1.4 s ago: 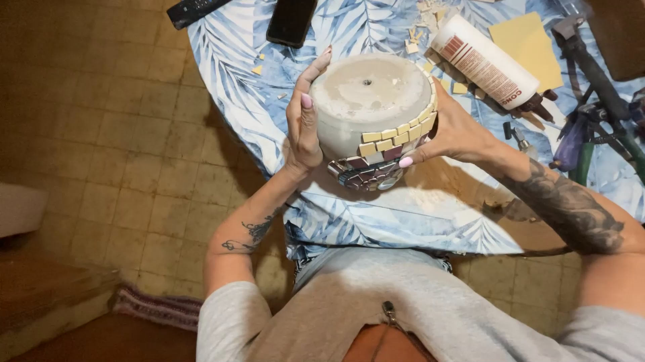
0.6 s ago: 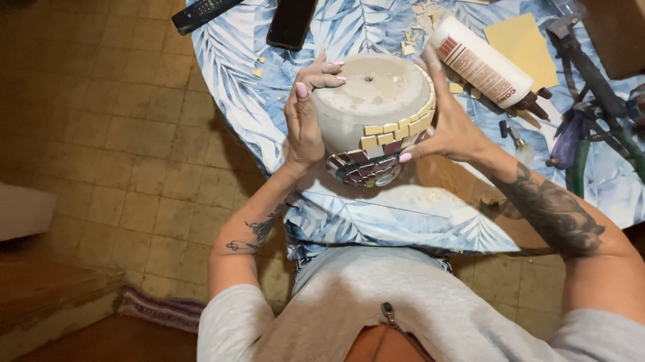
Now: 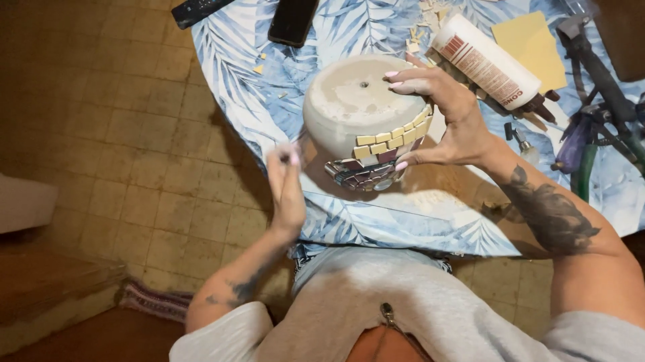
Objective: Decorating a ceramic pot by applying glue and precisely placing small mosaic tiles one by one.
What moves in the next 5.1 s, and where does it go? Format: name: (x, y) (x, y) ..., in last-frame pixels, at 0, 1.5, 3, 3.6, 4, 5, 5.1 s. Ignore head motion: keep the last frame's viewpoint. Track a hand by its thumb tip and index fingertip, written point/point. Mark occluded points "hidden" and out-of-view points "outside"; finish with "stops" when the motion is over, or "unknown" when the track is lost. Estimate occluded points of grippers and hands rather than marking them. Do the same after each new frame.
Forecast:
left hand: (294, 158)/(298, 153) (332, 165)/(356, 143) (332, 165)/(363, 144) stops
right hand: (397, 168)/(397, 88) (387, 155)/(393, 75) (362, 150)/(375, 120) (384, 110)/(372, 117) stops

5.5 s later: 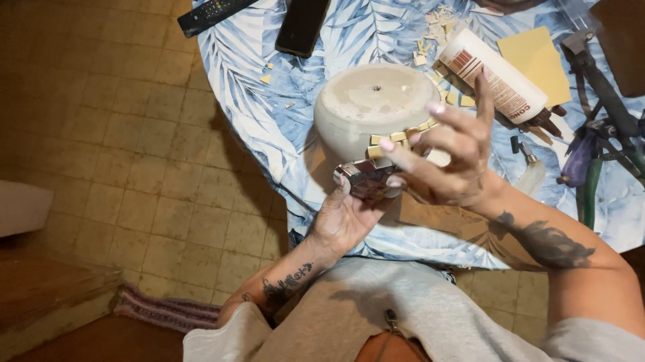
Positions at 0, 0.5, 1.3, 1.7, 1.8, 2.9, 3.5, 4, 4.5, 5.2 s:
left hand: (344, 181)/(375, 163) (343, 181)/(375, 162) (345, 182)/(374, 164) (343, 183)/(371, 166) (342, 182)/(369, 165) (341, 176)/(363, 160) (339, 177)/(362, 162) (339, 177)/(362, 160) (340, 177)/(361, 158) (345, 183)/(372, 161)
right hand: (388, 154)/(389, 142) (391, 181)/(375, 145) (391, 181)/(374, 146) (397, 208)/(388, 175) (399, 202)/(386, 175) (428, 178)/(421, 153) (398, 184)/(394, 148) (397, 179)/(394, 147) (446, 157)/(429, 137) (432, 124)/(414, 129)

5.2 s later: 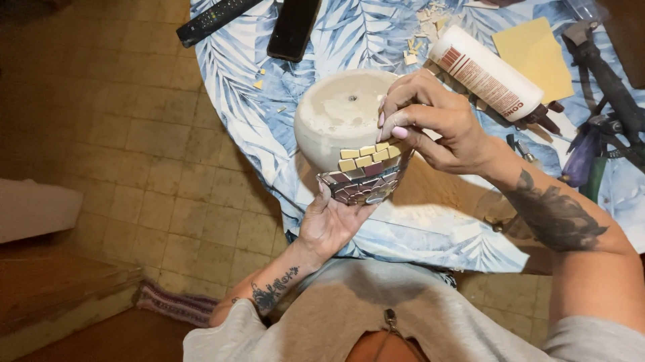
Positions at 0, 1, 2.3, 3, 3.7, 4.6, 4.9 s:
right hand: (394, 130)/(380, 134) (398, 125)/(384, 130) (402, 119)/(386, 126) (402, 119)/(386, 126) (396, 203)/(390, 165) (371, 190)/(391, 188) (369, 190)/(392, 187)

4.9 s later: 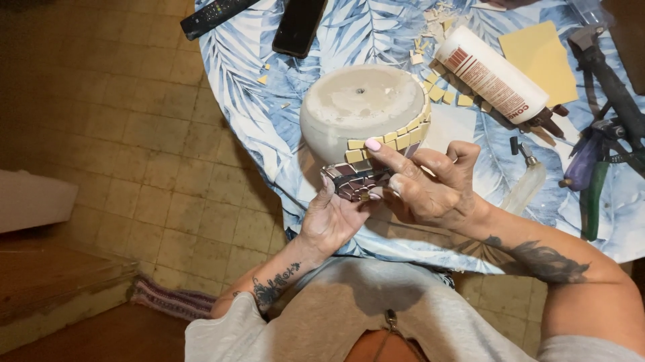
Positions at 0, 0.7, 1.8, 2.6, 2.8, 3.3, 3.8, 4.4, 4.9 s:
left hand: (327, 174)/(357, 162) (328, 174)/(357, 160) (330, 175)/(357, 163) (329, 175)/(357, 168) (329, 174)/(359, 168) (329, 185)/(362, 184) (326, 182)/(355, 172) (328, 170)/(356, 154) (329, 170)/(355, 158)
right hand: (376, 187)/(399, 185) (378, 179)/(400, 180) (373, 198)/(394, 197) (357, 187)/(375, 190) (358, 184)/(377, 189) (350, 209)/(366, 212) (397, 232)/(399, 233) (405, 187)/(423, 193) (404, 193)/(422, 194)

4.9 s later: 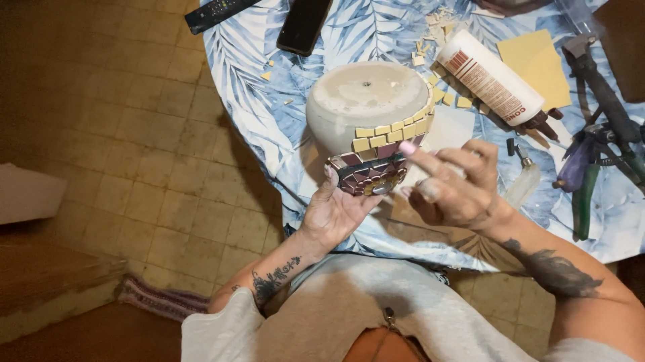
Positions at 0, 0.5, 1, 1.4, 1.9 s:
ceramic pot with mosaic tiles: (370, 125) (368, 128) (367, 131) (395, 87) (486, 61)
left hand: (333, 165)/(359, 154) (330, 177)/(362, 153) (318, 179)/(357, 158) (281, 69)/(367, 78) (442, 55)/(462, 66)
right hand: (409, 185)/(426, 188) (366, 70)/(338, 52) (368, 61)/(339, 75) (449, 26)/(446, 20) (516, 69)/(492, 30)

